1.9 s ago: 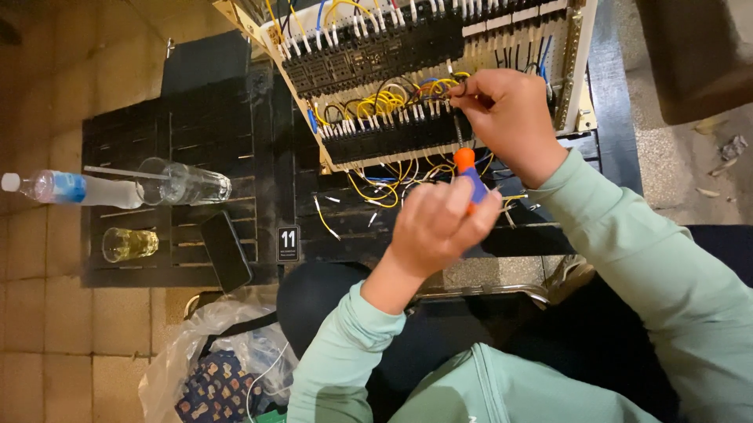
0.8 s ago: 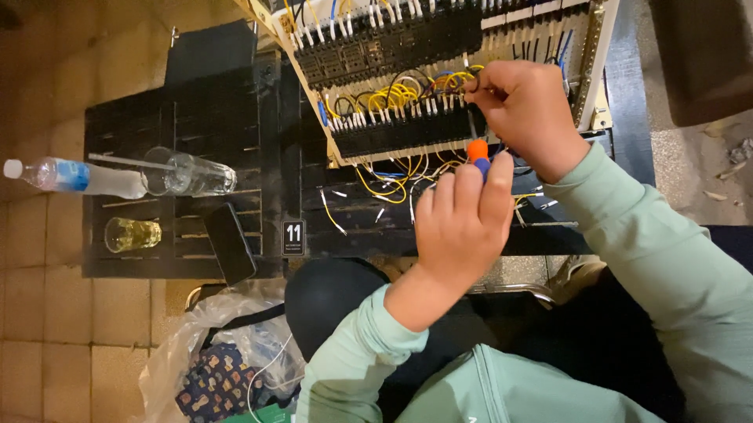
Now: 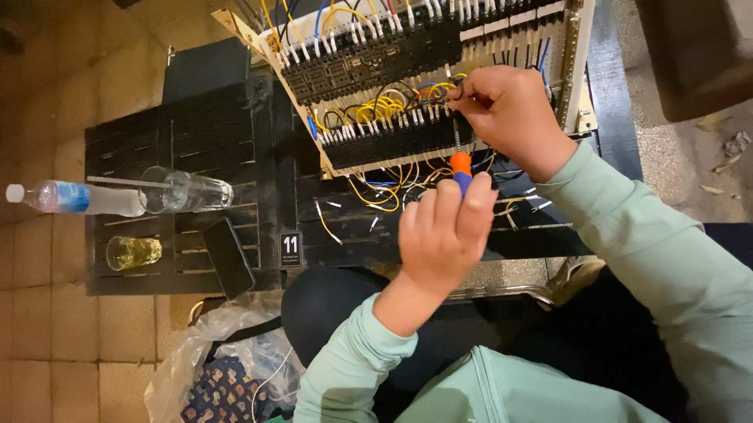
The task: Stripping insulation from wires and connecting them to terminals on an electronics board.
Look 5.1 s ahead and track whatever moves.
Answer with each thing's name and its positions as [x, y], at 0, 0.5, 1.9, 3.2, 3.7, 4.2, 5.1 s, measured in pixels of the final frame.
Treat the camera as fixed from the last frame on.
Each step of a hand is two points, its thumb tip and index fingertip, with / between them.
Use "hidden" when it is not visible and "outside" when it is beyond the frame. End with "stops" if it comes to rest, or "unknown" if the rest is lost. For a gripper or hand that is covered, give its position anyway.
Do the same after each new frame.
orange and blue screwdriver: [461, 167] [454, 159] hidden [452, 87] hidden hidden [253, 70]
left hand: [493, 195]/[482, 179] [464, 191]/[476, 157] [485, 185]/[491, 195] [438, 125]/[455, 107] unknown
right hand: [455, 98]/[466, 106] [463, 104]/[464, 108] [452, 92]/[467, 105] [556, 40]/[556, 56] [319, 197]/[315, 189] [362, 128]/[370, 117] [326, 228]/[329, 236]

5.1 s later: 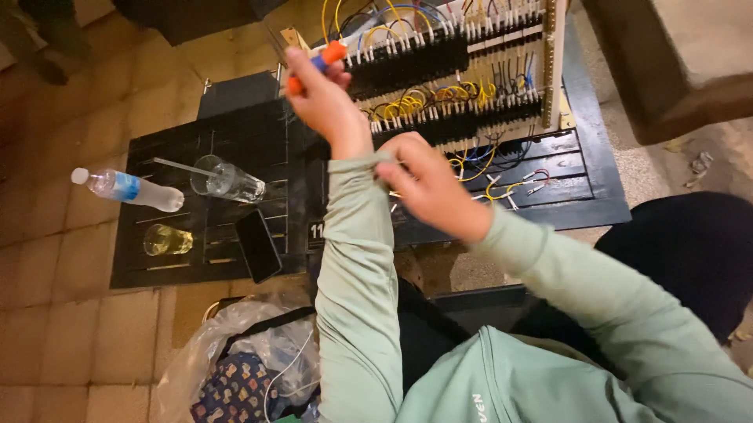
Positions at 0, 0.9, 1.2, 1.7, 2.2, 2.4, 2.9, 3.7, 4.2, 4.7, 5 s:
orange and blue screwdriver: [326, 59] [528, 166] [522, 147] [401, 119] [323, 119] [308, 123] [322, 118] [371, 104] [336, 100] [330, 100] [344, 96]
short pale wire with white ferrules: hidden hidden hidden hidden hidden hidden hidden [438, 127] [384, 104] [371, 105] [374, 104]
left hand: [293, 56]/[313, 57] [559, 153]/[544, 135] [562, 140]/[559, 137] [410, 96]/[402, 76] [294, 119]/[280, 118] [276, 126]/[264, 127] [316, 121]/[301, 127] [383, 120]/[386, 103] [344, 88]/[326, 75] [323, 101]/[308, 79] [353, 100]/[337, 71]
right hand: [381, 162]/[381, 171] [455, 81]/[471, 85] [485, 83]/[497, 90] [482, 132]/[487, 134] [453, 181]/[462, 180] [462, 176]/[471, 175] [412, 203]/[411, 202] [440, 130]/[433, 119] [379, 106]/[382, 107] [372, 106]/[374, 114] [373, 107]/[375, 107]

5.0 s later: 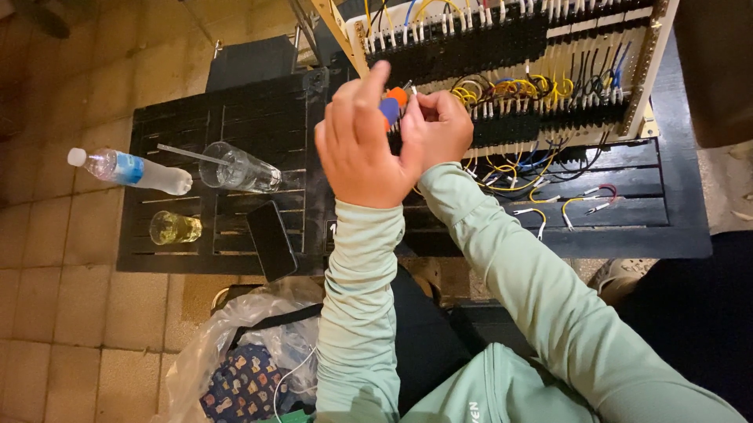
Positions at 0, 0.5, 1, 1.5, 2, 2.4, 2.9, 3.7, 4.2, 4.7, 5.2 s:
orange and blue screwdriver: [394, 101] [394, 105] [395, 108] [394, 105] [370, 113] [381, 114] [398, 112] [400, 102] [406, 100] [400, 104] [395, 108]
left hand: [405, 107]/[388, 68] [424, 118]/[430, 87] [403, 109]/[392, 90] [412, 100]/[392, 100] [370, 106]/[351, 120] [380, 105]/[366, 119] [412, 113]/[399, 121] [397, 129]/[397, 98] [404, 117]/[392, 88] [407, 121]/[405, 89] [416, 114]/[411, 89]

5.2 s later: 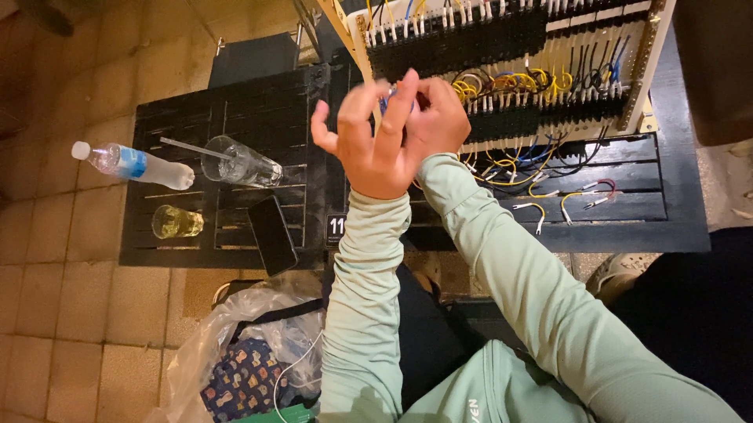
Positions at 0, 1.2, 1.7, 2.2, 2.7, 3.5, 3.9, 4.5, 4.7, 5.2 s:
orange and blue screwdriver: [394, 100] [392, 107] [404, 98] [406, 91] [379, 135] [416, 162] [409, 152] stops
left hand: [415, 106]/[410, 80] [410, 110]/[406, 86] [400, 117]/[392, 84] [402, 106]/[398, 76] [388, 146]/[367, 133] [425, 177]/[430, 163] [419, 171]/[407, 154] [419, 170]/[402, 156] [412, 172]/[399, 154] [412, 167]/[401, 142]
right hand: [406, 92]/[408, 102] [408, 90]/[408, 99] [410, 89]/[411, 95] [430, 118]/[426, 103] [431, 115]/[426, 108] [424, 118]/[420, 115] [426, 107]/[420, 103] [427, 112]/[422, 108] stops

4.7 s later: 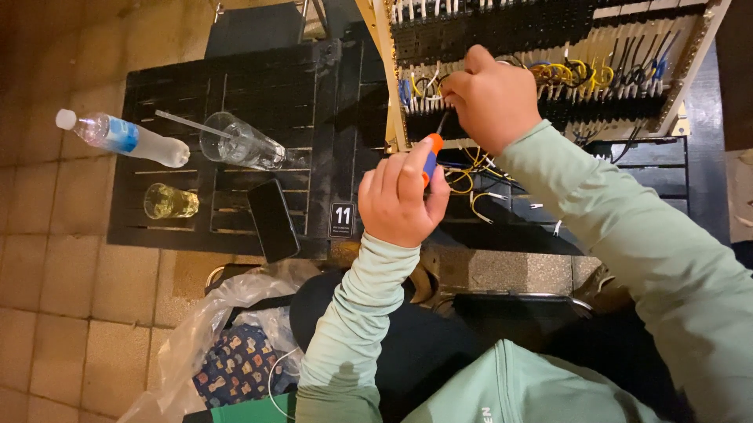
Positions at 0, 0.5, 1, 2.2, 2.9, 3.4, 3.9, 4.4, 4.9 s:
orange and blue screwdriver: [433, 147] [436, 148] [447, 144] [452, 153] [449, 145] [463, 144] [440, 204] [423, 247] [545, 193]
short curved yellow wire with white ferrules: [473, 203] [473, 203] [473, 203] [473, 203] [473, 203] [473, 203] [473, 203] [507, 202] hidden
left hand: [439, 167]/[426, 146] [438, 160]/[429, 133] [444, 164]/[445, 105] [462, 171]/[449, 131] [449, 162]/[464, 163] [480, 165]/[483, 156] [471, 193]/[465, 182] [500, 217]/[494, 214] [581, 180]/[583, 173]
right hand: [453, 91]/[449, 97] [451, 95]/[446, 95] [453, 93]/[446, 95] [453, 94]/[449, 100] [446, 100]/[451, 94] [550, 192]/[552, 175] [564, 191]/[562, 193] [624, 190]/[615, 194] [630, 204]/[617, 205]

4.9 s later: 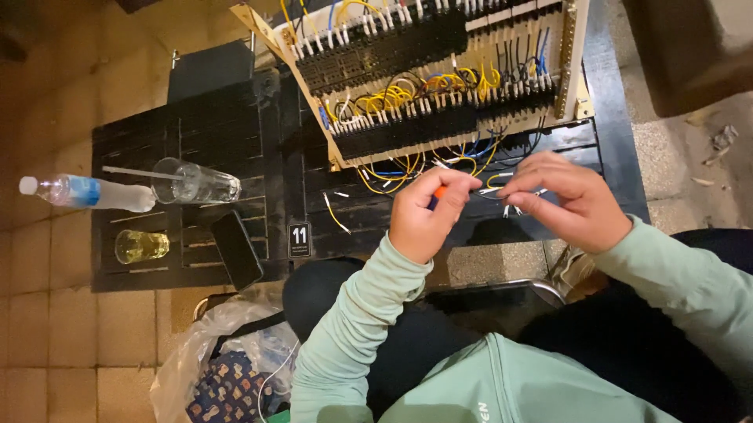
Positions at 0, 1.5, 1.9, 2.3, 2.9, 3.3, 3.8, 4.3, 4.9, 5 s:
orange and blue screwdriver: [438, 195] [403, 180] [315, 123] [343, 138] [319, 105] [317, 106] [321, 107] [341, 121] [319, 95] [325, 97]
short dark wire with white ferrules: [497, 194] [490, 179] [430, 150] [400, 125] [362, 93] stops
left hand: [463, 180]/[469, 172] [405, 185]/[405, 140] [319, 134]/[300, 121] [363, 141]/[376, 116] [328, 117]/[298, 77] [323, 117]/[303, 84] [330, 117]/[312, 89] [349, 109]/[337, 95] [325, 92]/[288, 69] [319, 92]/[303, 77]
right hand: [513, 194]/[506, 196] [496, 180]/[504, 181] [423, 169]/[424, 139] [368, 106]/[367, 103] [360, 97]/[363, 95] [363, 94]/[365, 93] [361, 93]/[362, 90] [367, 98]/[362, 96] [358, 91]/[361, 93] [360, 90]/[359, 92]

